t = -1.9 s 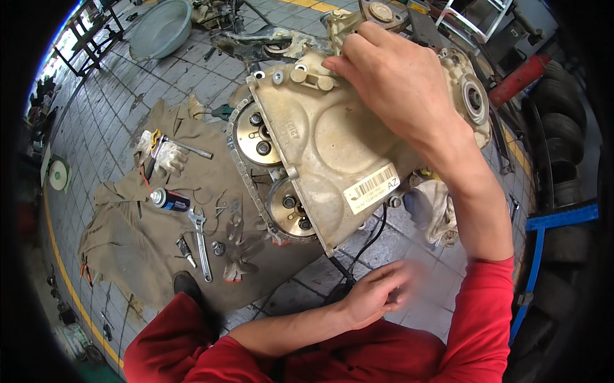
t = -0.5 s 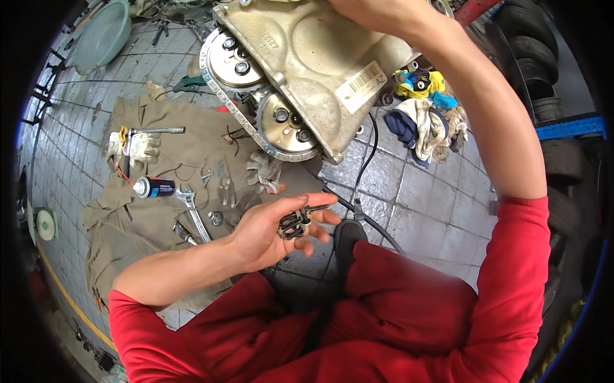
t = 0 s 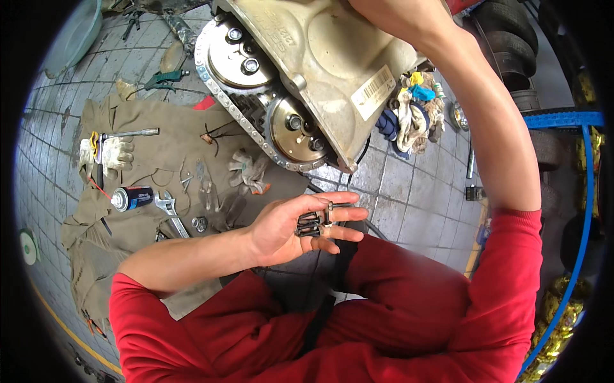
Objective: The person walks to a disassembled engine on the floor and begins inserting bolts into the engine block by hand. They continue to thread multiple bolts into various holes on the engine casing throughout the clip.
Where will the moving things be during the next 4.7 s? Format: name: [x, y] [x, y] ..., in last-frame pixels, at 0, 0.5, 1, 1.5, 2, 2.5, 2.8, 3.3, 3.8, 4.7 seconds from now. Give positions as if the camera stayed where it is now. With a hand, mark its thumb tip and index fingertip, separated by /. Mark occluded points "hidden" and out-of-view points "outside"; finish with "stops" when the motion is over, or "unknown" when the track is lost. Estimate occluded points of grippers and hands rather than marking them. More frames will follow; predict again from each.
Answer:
bunch of dark bolts: [312, 222] [314, 218] [330, 220] [336, 222] [332, 214] [334, 216] [335, 218] [335, 219] [332, 222] [323, 212]
left hand: [325, 202]/[353, 198] [328, 191]/[357, 190] [342, 188]/[366, 188] [335, 179]/[366, 198] [327, 167]/[364, 185] [331, 169]/[367, 191] [332, 172]/[369, 194] [333, 171]/[372, 194] [344, 186]/[366, 198] [352, 202]/[360, 206]
right hand: outside outside outside [380, 213]/[376, 195] [365, 188]/[362, 184] [361, 193]/[353, 184] [360, 197]/[352, 189] [363, 199]/[354, 191] [365, 187]/[365, 182] [369, 187]/[374, 184]

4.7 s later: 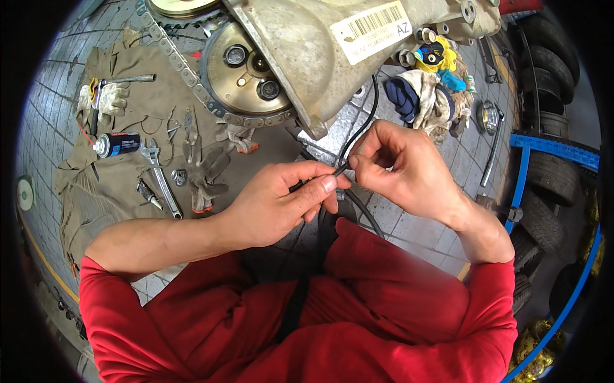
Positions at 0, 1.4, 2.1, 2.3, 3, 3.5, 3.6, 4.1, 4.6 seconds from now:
dark flange bolt: [341, 169] [341, 163] [337, 166] [323, 163] [304, 157] [301, 183] [301, 183] [298, 202] [306, 204]
left hand: [333, 181]/[345, 187] [329, 171]/[345, 180] [322, 173]/[335, 183] [308, 170]/[325, 181] [285, 152]/[293, 167] [285, 183]/[291, 195] [279, 179]/[287, 194] [285, 201]/[289, 216] [295, 206]/[302, 226]
right hand: [361, 166]/[367, 163] [357, 161]/[369, 160] [354, 168]/[366, 166] [348, 169]/[362, 168] [346, 178]/[356, 161] [331, 192]/[331, 185] [327, 196]/[330, 189] [326, 204]/[329, 199] [334, 209]/[328, 200]

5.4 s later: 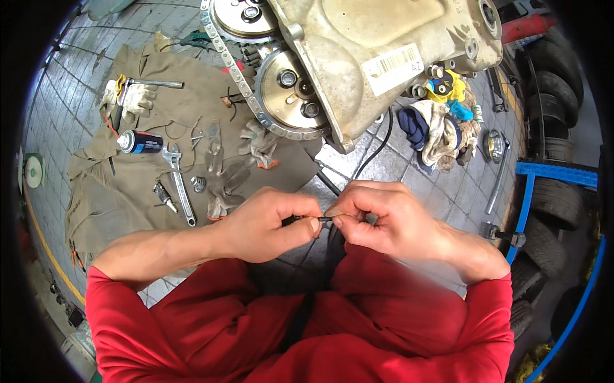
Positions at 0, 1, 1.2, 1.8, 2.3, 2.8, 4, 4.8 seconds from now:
bunch of dark bolts: hidden hidden [290, 198] [299, 203] [297, 206] [290, 202] [306, 205] [295, 201]
dark flange bolt: [324, 219] [355, 151] stops
dark flange bolt: hidden hidden hidden [319, 192] [346, 188] [405, 122] [383, 119] [383, 119]
left hand: [314, 228]/[310, 231] [309, 196]/[317, 198] [307, 173]/[321, 187] [297, 149]/[340, 174] [298, 145]/[346, 176] [294, 145]/[343, 177] [297, 143]/[350, 169] [322, 178]/[326, 202]
right hand: [342, 224]/[338, 218] [359, 162]/[368, 148] [356, 164]/[372, 153] [333, 216]/[328, 188] [362, 192]/[349, 184] [419, 139]/[424, 119] [326, 215]/[323, 197] [351, 194]/[351, 183]

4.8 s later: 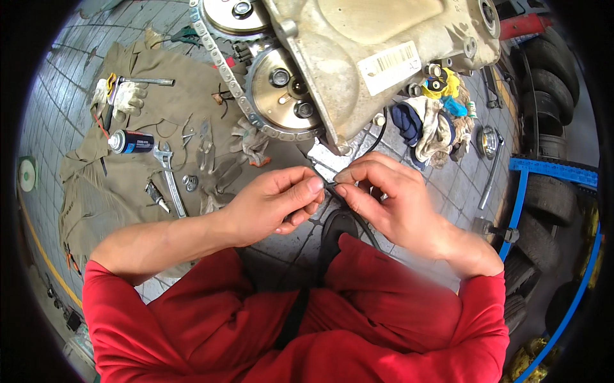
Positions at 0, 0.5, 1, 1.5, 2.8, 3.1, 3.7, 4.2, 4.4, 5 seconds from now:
bunch of dark bolts: [288, 201] [281, 198] [286, 202] [291, 206] hidden hidden [309, 193] [313, 192] [312, 193] [306, 197]
dark flange bolt: [329, 184] [323, 205] [315, 210] [336, 177] [453, 65] [449, 64] hidden hidden hidden hidden
dark flange bolt: hidden hidden hidden hidden hidden hidden hidden [325, 200] [339, 195] [343, 191]
left hand: [316, 177]/[320, 201] [311, 203]/[307, 208] [306, 207]/[304, 210] [303, 165]/[313, 193] [322, 181]/[335, 195] [319, 181]/[332, 195] [305, 152]/[342, 166] [309, 153]/[348, 166] [316, 153]/[345, 172] [338, 198]/[342, 200]
right hand: [345, 193]/[345, 182] [339, 207]/[329, 210] [336, 211]/[334, 222] [341, 196]/[347, 178] [458, 79]/[468, 70] [457, 83]/[461, 67] [378, 183]/[378, 164] [337, 207]/[334, 194] [347, 202]/[344, 193] [358, 196]/[359, 189]

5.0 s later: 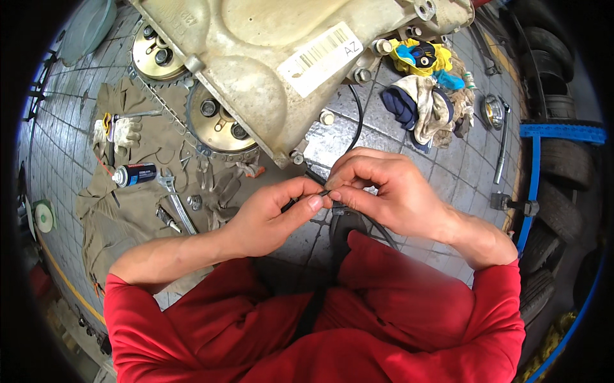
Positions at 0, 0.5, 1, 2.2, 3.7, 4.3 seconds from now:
bunch of dark bolts: [289, 205] hidden hidden [282, 189] hidden hidden
left hand: [319, 201]/[327, 202] [306, 207]/[314, 211] [289, 202]/[292, 213] [270, 155]/[309, 169] [304, 192]/[316, 201] [301, 202]/[307, 212]
right hand: [339, 196]/[338, 190] [331, 203]/[327, 196] [339, 188]/[336, 177] [353, 173]/[353, 155] [329, 194]/[322, 181] [327, 205]/[320, 194]

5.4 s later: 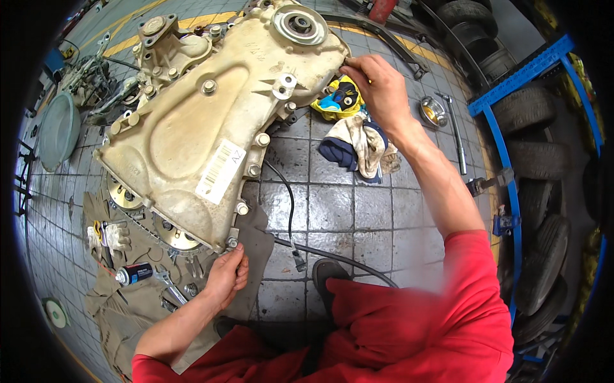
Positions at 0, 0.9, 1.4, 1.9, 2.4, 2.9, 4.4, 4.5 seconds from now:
bunch of dark bolts: hidden [255, 275] [248, 276] hidden hidden hidden [244, 291] [244, 290]
dark flange bolt: hidden [263, 271] [270, 256] [270, 255] [150, 51] outside hidden hidden
left hand: [239, 244]/[243, 265] [230, 241]/[274, 244] [264, 269]/[280, 271] [271, 273]/[282, 277] [255, 274]/[263, 269] [255, 271]/[264, 271] [221, 262]/[264, 258] [220, 260]/[263, 254]
right hand: [346, 71]/[348, 63] [270, 270]/[264, 263] [272, 252]/[277, 246] [275, 250]/[267, 236] [159, 45]/[159, 38] outside [251, 295]/[256, 282] [250, 292]/[255, 280]

